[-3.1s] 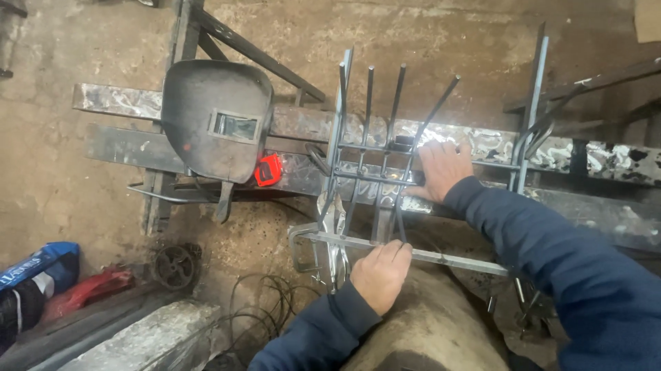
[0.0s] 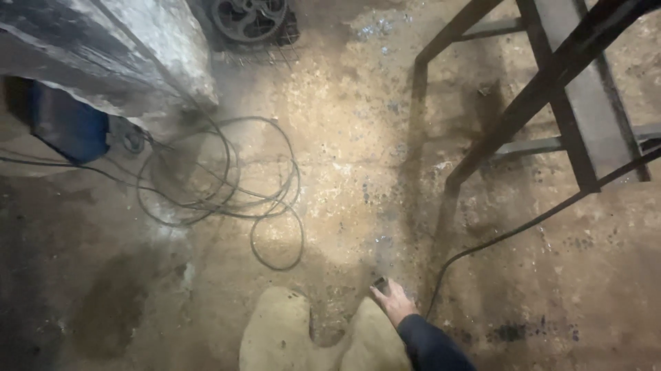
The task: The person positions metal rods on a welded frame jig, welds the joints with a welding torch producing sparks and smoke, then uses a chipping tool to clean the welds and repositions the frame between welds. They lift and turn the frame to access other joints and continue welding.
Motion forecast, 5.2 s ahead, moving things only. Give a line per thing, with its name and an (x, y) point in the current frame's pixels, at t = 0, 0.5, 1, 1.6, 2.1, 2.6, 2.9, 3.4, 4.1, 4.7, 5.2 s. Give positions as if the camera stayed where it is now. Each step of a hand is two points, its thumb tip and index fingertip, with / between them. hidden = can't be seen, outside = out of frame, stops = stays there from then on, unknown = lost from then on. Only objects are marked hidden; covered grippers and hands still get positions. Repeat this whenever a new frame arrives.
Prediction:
bent steel rod: hidden hidden outside outside outside outside outside outside outside (612, 361) (606, 357)
short metal channel spacer: (380, 285) (387, 241) (382, 322) outside outside hidden hidden hidden hidden hidden hidden
right hand: (389, 301)/(373, 286) (368, 300)/(378, 252) outside/(406, 347) outside outside outside outside outside outside outside outside

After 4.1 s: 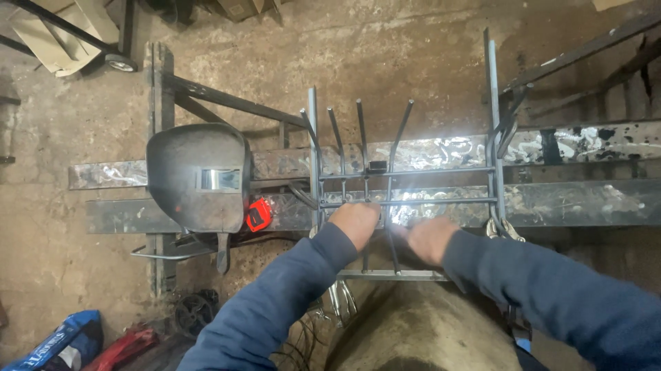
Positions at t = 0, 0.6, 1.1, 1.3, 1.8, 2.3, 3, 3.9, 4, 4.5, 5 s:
left hand: (372, 221)/(371, 217) (375, 226)/(372, 222) (379, 230)/(375, 230) (377, 230)/(374, 230) (384, 237)/(375, 234) (364, 238)/(359, 218) (391, 274)/(389, 257) (388, 281)/(386, 279) (388, 282)/(386, 279) (389, 282)/(387, 278) (388, 280)/(387, 272)
right hand: (414, 236)/(400, 225) (388, 240)/(389, 238) (397, 243)/(399, 242) (399, 247)/(389, 240) (390, 246)/(395, 239) (415, 235)/(413, 233) (392, 237)/(392, 212) (400, 197)/(393, 147) (399, 191)/(392, 148) (391, 194)/(388, 147) (391, 194)/(388, 148)

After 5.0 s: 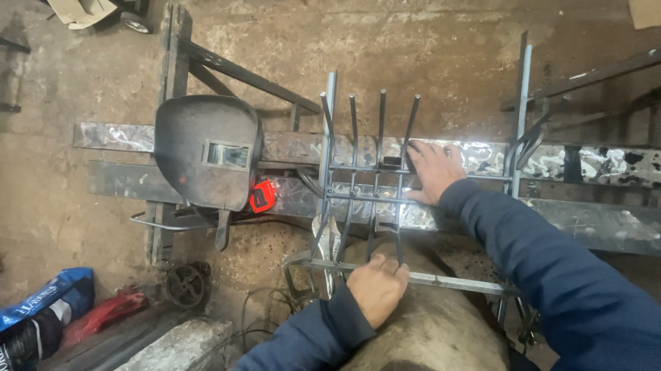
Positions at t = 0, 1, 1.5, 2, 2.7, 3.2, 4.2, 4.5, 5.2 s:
bent steel rod: (400, 184) (401, 187) (402, 187) (401, 188) (400, 189) (399, 185) (384, 188) (376, 187) (385, 184)
left hand: (396, 284)/(396, 276) (395, 283)/(397, 278) (395, 280)/(395, 279) (398, 279)/(396, 276) (374, 259)/(368, 248) (335, 252)/(329, 241) (227, 223)/(212, 223) (177, 250)/(166, 254) (176, 171)/(177, 172)
right hand: (407, 195)/(410, 147) (405, 199)/(413, 150) (418, 268)/(423, 249) (405, 279)/(400, 252) (399, 274)/(402, 256) (396, 279)/(398, 247) (389, 278)/(385, 257) (391, 274)/(388, 252) (396, 273)/(390, 252)

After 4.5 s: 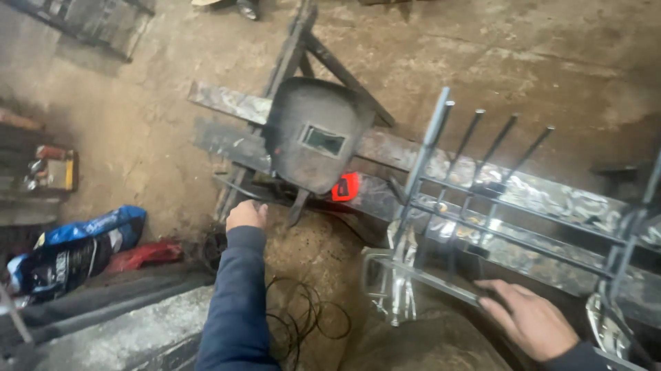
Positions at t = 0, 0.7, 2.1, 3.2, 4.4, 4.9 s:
bent steel rod: (492, 213) (507, 213) (515, 219) (513, 217) stops
black and white welding electrode holder: hidden hidden (346, 177) (457, 200) (456, 207) (535, 164)
left hand: (268, 206)/(257, 207) (284, 137)/(283, 139) (321, 205)/(323, 181) (422, 214)/(443, 187) (423, 219)/(446, 193) (487, 187)/(502, 155)

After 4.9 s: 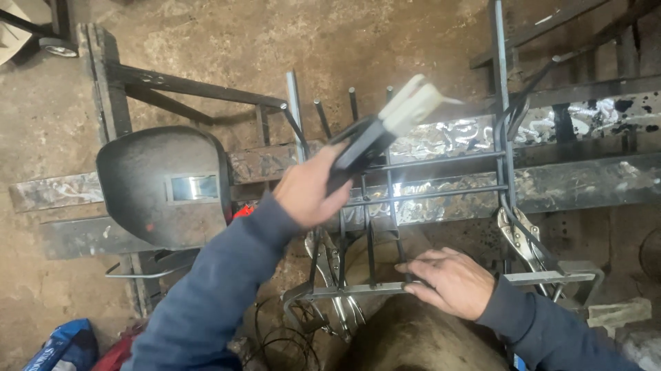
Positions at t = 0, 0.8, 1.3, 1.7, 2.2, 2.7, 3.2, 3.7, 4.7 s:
black and white welding electrode holder: (374, 139) (434, 131) (401, 149) (328, 203) (328, 216) (333, 210) (339, 210) stops
left hand: (347, 185)/(341, 146) (395, 157)/(395, 137) (363, 188)/(357, 162) (306, 237)/(301, 211) (310, 249)/(307, 218) (315, 240)/(314, 211) (320, 238)/(322, 206) stops

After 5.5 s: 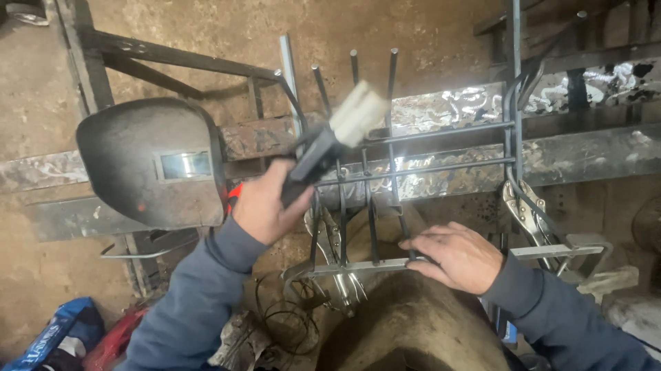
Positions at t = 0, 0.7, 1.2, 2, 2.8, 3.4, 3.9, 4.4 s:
black and white welding electrode holder: (325, 149) (251, 109) (258, 114) (268, 140) stops
left hand: (311, 193)/(298, 165) (264, 146)/(243, 129) (273, 143)/(253, 131) (341, 106)/(322, 94) (400, 58)/(391, 46) (399, 53)/(391, 44) (396, 52)/(388, 41) (403, 53)/(395, 41)

